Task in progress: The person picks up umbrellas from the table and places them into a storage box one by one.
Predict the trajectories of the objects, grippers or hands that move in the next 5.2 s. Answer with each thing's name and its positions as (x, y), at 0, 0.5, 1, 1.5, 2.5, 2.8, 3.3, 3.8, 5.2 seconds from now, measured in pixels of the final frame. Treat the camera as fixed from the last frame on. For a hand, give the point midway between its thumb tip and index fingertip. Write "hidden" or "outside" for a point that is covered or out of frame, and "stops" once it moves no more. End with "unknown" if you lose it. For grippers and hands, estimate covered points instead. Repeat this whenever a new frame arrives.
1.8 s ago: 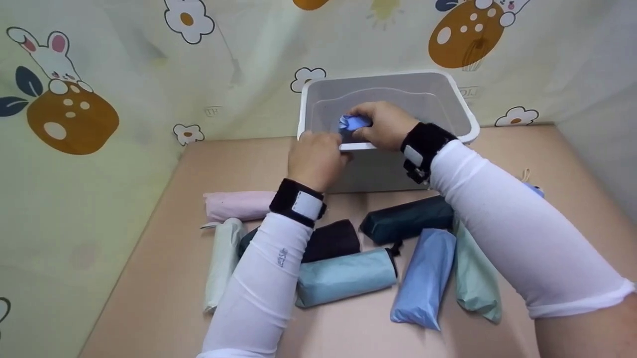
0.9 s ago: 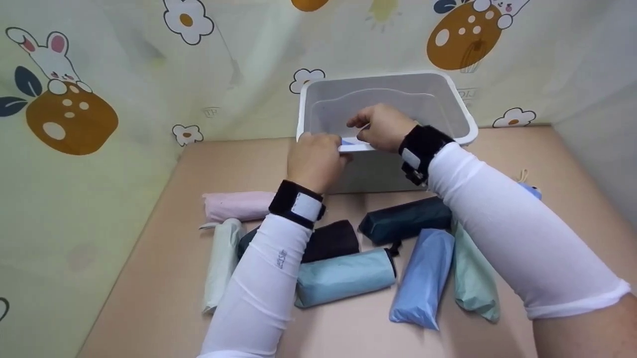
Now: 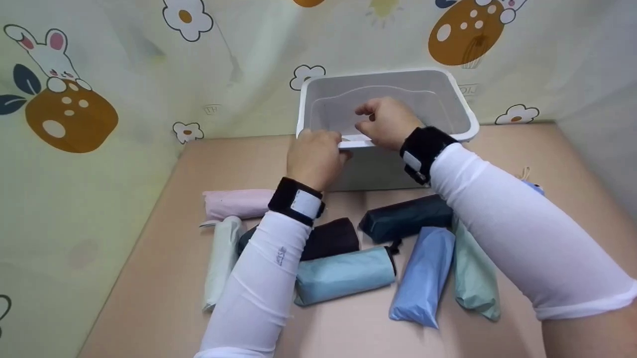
periwinkle blue folded umbrella: (535, 189) (535, 189) (535, 189) (535, 189) (517, 225) (517, 226) (517, 226) (516, 225) (529, 148)
right hand: (352, 122) (369, 118) (414, 105) (488, 112) (511, 199) (511, 202) (518, 207) (527, 215) (534, 154)

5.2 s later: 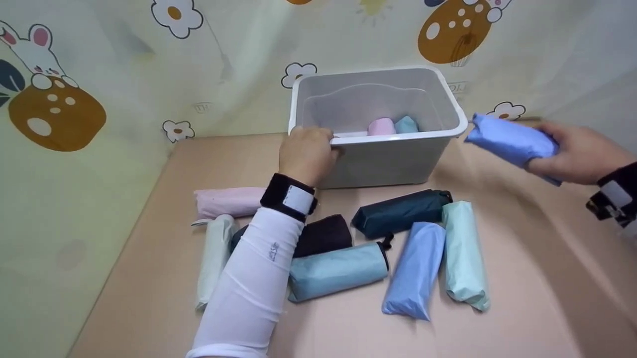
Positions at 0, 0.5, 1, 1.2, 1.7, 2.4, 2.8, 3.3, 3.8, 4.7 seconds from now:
periwinkle blue folded umbrella: (516, 143) (515, 75) (428, 64) (411, 67) (390, 79) (387, 87) (387, 93) (387, 100) (389, 104) (386, 119)
right hand: (520, 150) (518, 91) (434, 82) (418, 85) (396, 93) (394, 98) (393, 100) (393, 104) (398, 107) (391, 121)

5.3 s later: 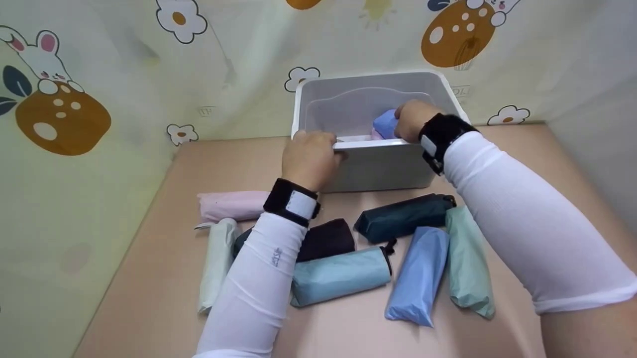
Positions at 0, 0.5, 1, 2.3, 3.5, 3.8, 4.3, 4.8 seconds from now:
periwinkle blue folded umbrella: (388, 123) (389, 123) (393, 127) (406, 126) stops
right hand: (394, 127) (396, 125) (395, 121) (402, 119) (452, 199) (454, 225) (457, 237) (460, 238)

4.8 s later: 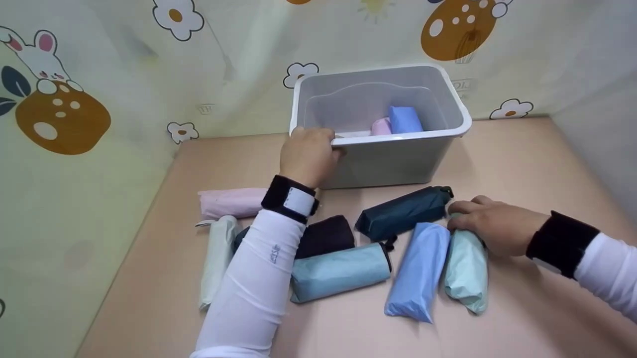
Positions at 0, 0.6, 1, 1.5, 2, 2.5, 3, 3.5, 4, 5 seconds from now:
mint green folded umbrella: (467, 264) (465, 264) (470, 263) (471, 234) (457, 167) (431, 109) (407, 77) (395, 67) (394, 74) (394, 90)
right hand: (460, 234) (465, 234) (477, 236) (479, 214) (464, 173) (443, 134) (422, 111) (411, 99) (411, 104) (412, 110)

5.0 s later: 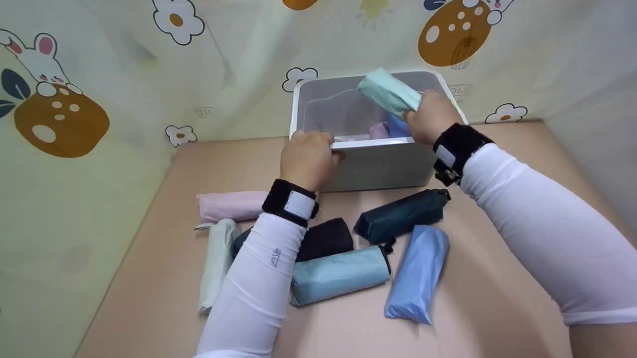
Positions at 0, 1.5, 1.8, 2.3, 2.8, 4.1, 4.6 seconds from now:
mint green folded umbrella: (392, 94) (385, 125) stops
right hand: (410, 115) (401, 130) (399, 134) (399, 136) (399, 134) (415, 128) (412, 182)

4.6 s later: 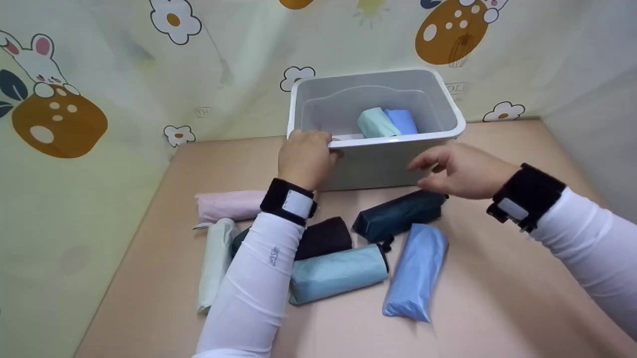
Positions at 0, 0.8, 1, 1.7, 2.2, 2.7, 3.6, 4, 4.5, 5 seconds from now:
dark teal folded umbrella: (399, 216) (396, 217) (396, 217) (395, 217) (395, 206) (395, 188) (410, 108) (416, 75) (413, 56) (406, 62)
right hand: (410, 180) (408, 210) (410, 211) (414, 213) (415, 204) (416, 191) (422, 137) (424, 113) (419, 97) (413, 99)

